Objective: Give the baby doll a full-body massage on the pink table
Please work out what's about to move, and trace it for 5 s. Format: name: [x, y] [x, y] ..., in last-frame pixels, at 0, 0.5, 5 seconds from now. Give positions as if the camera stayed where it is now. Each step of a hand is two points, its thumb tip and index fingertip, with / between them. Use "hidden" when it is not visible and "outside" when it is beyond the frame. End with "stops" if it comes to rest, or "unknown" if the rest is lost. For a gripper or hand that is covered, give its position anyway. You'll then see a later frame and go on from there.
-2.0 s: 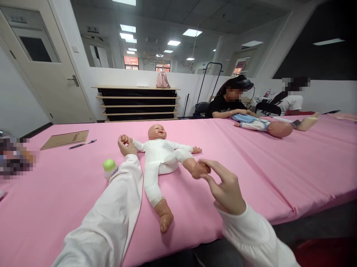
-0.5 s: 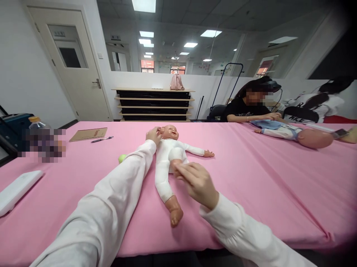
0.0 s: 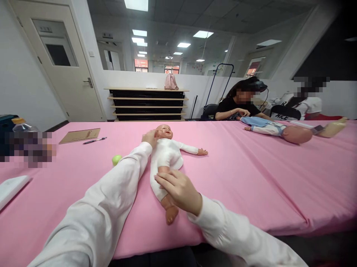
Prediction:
left hand: [158, 137]/[158, 132] [144, 132]/[142, 130] unknown
right hand: [163, 184]/[155, 178] [206, 205]/[199, 196] [219, 200]/[213, 181]

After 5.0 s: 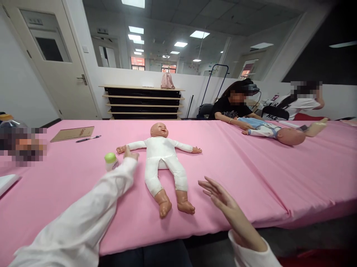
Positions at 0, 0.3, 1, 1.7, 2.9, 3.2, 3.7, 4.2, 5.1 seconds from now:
right hand: [209, 193]/[204, 177] [186, 157]/[183, 155] unknown

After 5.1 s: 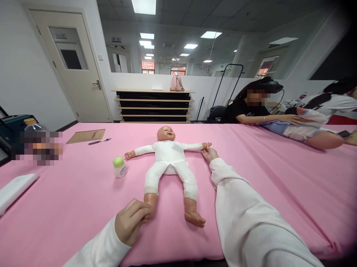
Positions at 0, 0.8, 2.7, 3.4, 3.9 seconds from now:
left hand: [144, 214]/[152, 212] [184, 174]/[188, 174] [184, 182]/[192, 181] [151, 229]/[162, 223] [185, 183]/[194, 182]
right hand: [207, 144]/[206, 141] [167, 146]/[164, 143] [166, 145]/[164, 144] [207, 145]/[204, 142] [170, 142]/[168, 138]

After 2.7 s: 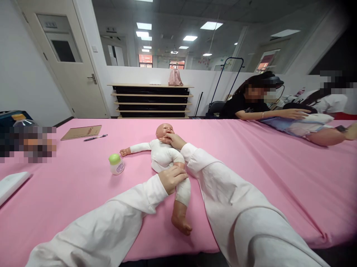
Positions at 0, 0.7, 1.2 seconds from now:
left hand: [182, 178]/[189, 177] [148, 225]/[159, 220] [183, 180]/[192, 179]
right hand: [164, 141]/[162, 140] [205, 140]/[202, 138] [168, 137]/[166, 134]

